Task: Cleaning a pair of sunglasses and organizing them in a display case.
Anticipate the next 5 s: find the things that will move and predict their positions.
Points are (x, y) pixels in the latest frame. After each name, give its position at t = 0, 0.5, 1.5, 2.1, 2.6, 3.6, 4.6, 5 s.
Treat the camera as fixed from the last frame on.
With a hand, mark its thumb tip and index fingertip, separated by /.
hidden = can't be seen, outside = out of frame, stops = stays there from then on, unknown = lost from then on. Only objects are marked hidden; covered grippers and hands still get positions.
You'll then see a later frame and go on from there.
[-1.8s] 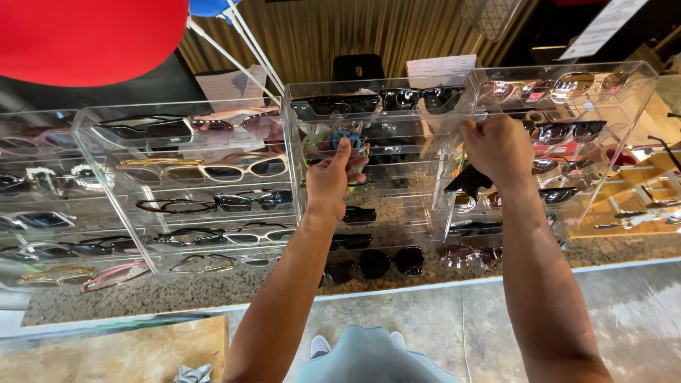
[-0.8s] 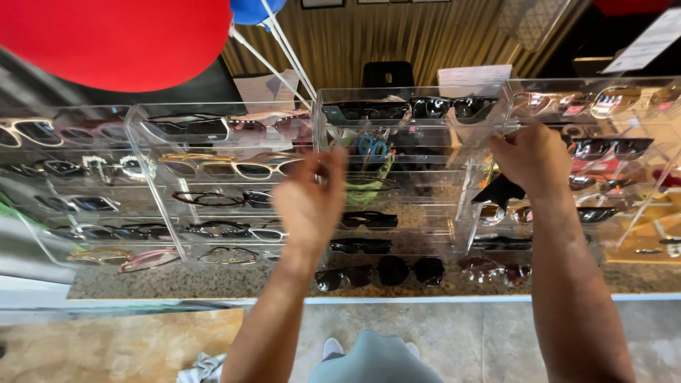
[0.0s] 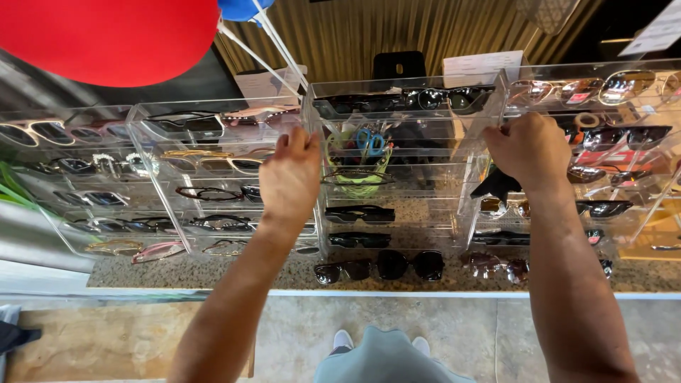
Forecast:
black cleaning cloth: (497, 185) (496, 184) (507, 186) hidden hidden (350, 190) stops
left hand: (312, 147)/(315, 136) (309, 156)/(310, 151) (322, 161)/(313, 149) (316, 181)/(303, 189) (306, 176)/(292, 172) (311, 164)/(306, 159) stops
right hand: (492, 131)/(505, 138) (492, 132)/(505, 142) (491, 130)/(515, 148) (331, 136)/(337, 131) (315, 148)/(320, 143) (324, 159)/(324, 159) stops

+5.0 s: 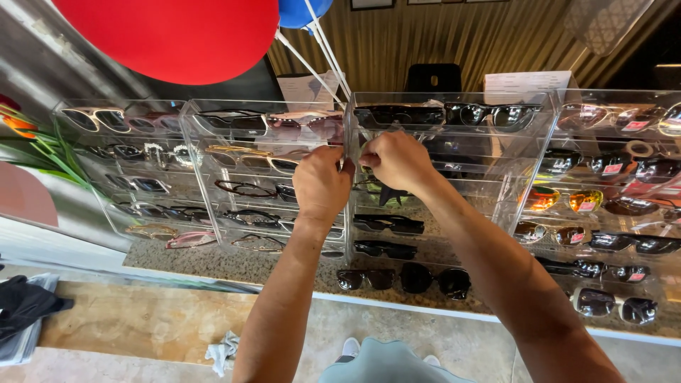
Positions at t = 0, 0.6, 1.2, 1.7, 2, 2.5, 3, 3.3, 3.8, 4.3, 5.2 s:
black cleaning cloth: (388, 194) (388, 194) (387, 194) (388, 195) (389, 195) (389, 196) (389, 196) (389, 197) (385, 198) (384, 196) (447, 231)
left hand: (345, 166)/(344, 159) (348, 163)/(345, 155) (355, 127)/(339, 146) (353, 130)/(341, 145) (352, 132)/(340, 145) (352, 131)/(341, 143) (352, 131)/(341, 144) (353, 133)/(341, 144) (352, 132)/(340, 144) (351, 132)/(341, 141) (362, 137)/(339, 151)
right hand: (364, 160)/(364, 162) (363, 161)/(362, 162) (361, 161)/(367, 163) (364, 161)/(362, 163) (363, 161)/(364, 162) (363, 162)/(364, 162) (364, 162)/(363, 164) (364, 163)/(363, 164) (363, 162)/(365, 164) (362, 160)/(359, 160) (415, 228)/(411, 218)

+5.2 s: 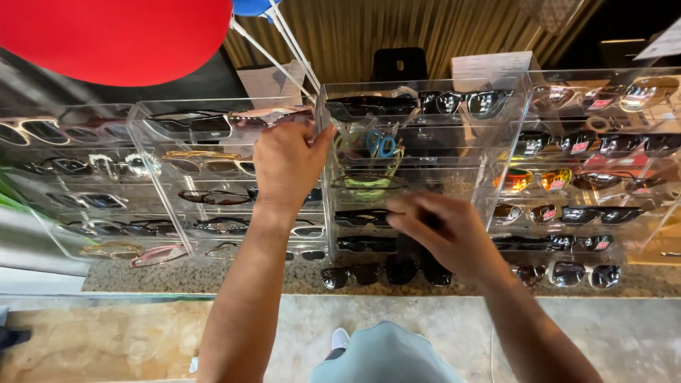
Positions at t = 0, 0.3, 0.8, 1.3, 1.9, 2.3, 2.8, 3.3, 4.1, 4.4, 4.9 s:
black cleaning cloth: (429, 219) (423, 341) (414, 348) (431, 353) (457, 345) (466, 327) (398, 358) (376, 350) hidden hidden hidden
black sunglasses: (366, 244) (366, 244) (366, 244) (366, 244) (366, 244) (366, 244) (366, 244) (366, 244) (366, 244) (365, 261) (360, 264)
left hand: (335, 129)/(312, 145) (384, 212)/(373, 202) (387, 108)/(385, 67) (378, 102)/(377, 79) (459, 204)/(469, 161) (456, 332)/(452, 326) (399, 334)/(401, 341) (365, 346)/(364, 340) outside/(404, 380) outside (373, 376)/(378, 366)
right hand: (396, 219)/(391, 209) (431, 318)/(426, 314) (426, 352)/(419, 339) (442, 355)/(438, 347) (458, 343)/(453, 336) (469, 336)/(462, 305) (410, 354)/(403, 340) (401, 350)/(398, 347) (402, 255)/(399, 248) (395, 255)/(394, 250) (395, 259)/(400, 255)

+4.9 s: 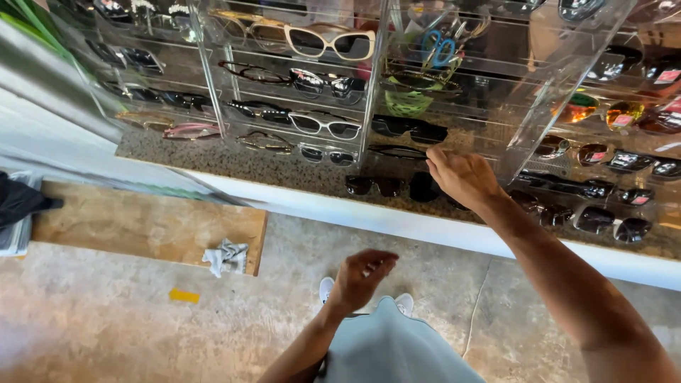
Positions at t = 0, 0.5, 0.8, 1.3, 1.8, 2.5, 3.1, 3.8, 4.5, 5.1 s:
black cleaning cloth: hidden hidden hidden hidden (474, 265) (426, 293) (421, 271) (439, 250) (455, 228) (414, 241)
black sunglasses: (399, 152) (396, 157) (395, 154) (409, 144) (433, 239) (378, 190) (371, 232) (391, 238) (396, 235) (388, 233)
left hand: (390, 262)/(396, 256) (397, 230)/(402, 222) (378, 242)/(384, 234) (388, 217)/(392, 203) (421, 238)/(429, 221) (369, 199)/(371, 181) (370, 236)/(368, 219) (394, 244)/(402, 231) (391, 239)/(399, 220) (392, 241)/(399, 226)
right hand: (430, 163)/(436, 159) (424, 166)/(418, 162) (409, 166)/(414, 169) (435, 158)/(440, 162) (453, 238)/(446, 236) (448, 288)/(433, 284) (437, 291)/(431, 282) (462, 255)/(463, 228) (459, 243)/(446, 215) (424, 255)/(421, 226)

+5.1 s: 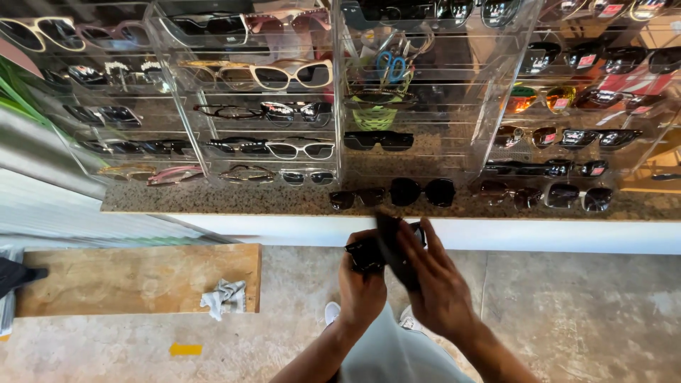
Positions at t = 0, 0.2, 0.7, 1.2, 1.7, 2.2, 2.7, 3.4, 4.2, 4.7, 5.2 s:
black cleaning cloth: (396, 251) (404, 241) (409, 246) (407, 245) (345, 278) (458, 254) (394, 256) (377, 274) (378, 264) (374, 267) (447, 217)
black sunglasses: (375, 249) (373, 252) (371, 249) (374, 251) (392, 240) (370, 232) (404, 229) (394, 226) (399, 222) (392, 224) (390, 235)
left hand: (377, 254)/(382, 239) (374, 253)/(378, 239) (370, 251)/(376, 239) (370, 254)/(380, 239) (389, 258)/(390, 224) (363, 240)/(364, 217) (396, 250)/(389, 222) (390, 248)/(381, 224) (371, 246)/(383, 218) (392, 246)/(382, 211) (385, 242)/(391, 223)
right hand: (408, 263)/(400, 236) (414, 262)/(410, 230) (422, 262)/(412, 230) (412, 260)/(408, 229) (369, 302)/(358, 258) (496, 254)/(472, 247) (408, 279)/(391, 246) (409, 288)/(386, 264) (401, 265)/(383, 240) (397, 283)/(372, 263) (450, 234)/(435, 206)

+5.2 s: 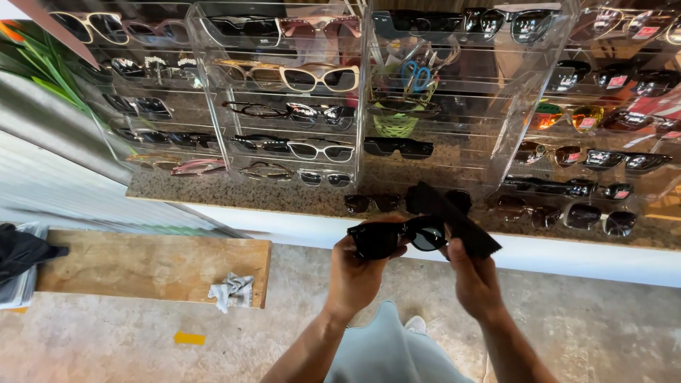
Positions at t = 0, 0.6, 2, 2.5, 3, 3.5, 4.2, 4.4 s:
black cleaning cloth: (458, 221) (441, 259) (410, 246) (394, 252) (379, 273) (421, 256) (412, 263) (432, 251)
black sunglasses: (399, 235) (387, 240) (385, 251) (408, 231) (401, 223) (384, 252) (381, 244) (383, 229)
left hand: (394, 242)/(400, 224) (396, 241)/(395, 220) (394, 251)/(397, 229) (386, 252)/(389, 232) (384, 248)/(385, 222) (386, 254)/(388, 225) (389, 248)/(386, 221) (387, 237)/(383, 213)
right hand: (460, 238)/(446, 209) (440, 255)/(425, 235) (416, 252)/(411, 213) (402, 265)/(394, 227) (395, 275)/(386, 242) (419, 258)/(410, 222) (426, 267)/(410, 232) (429, 254)/(430, 222)

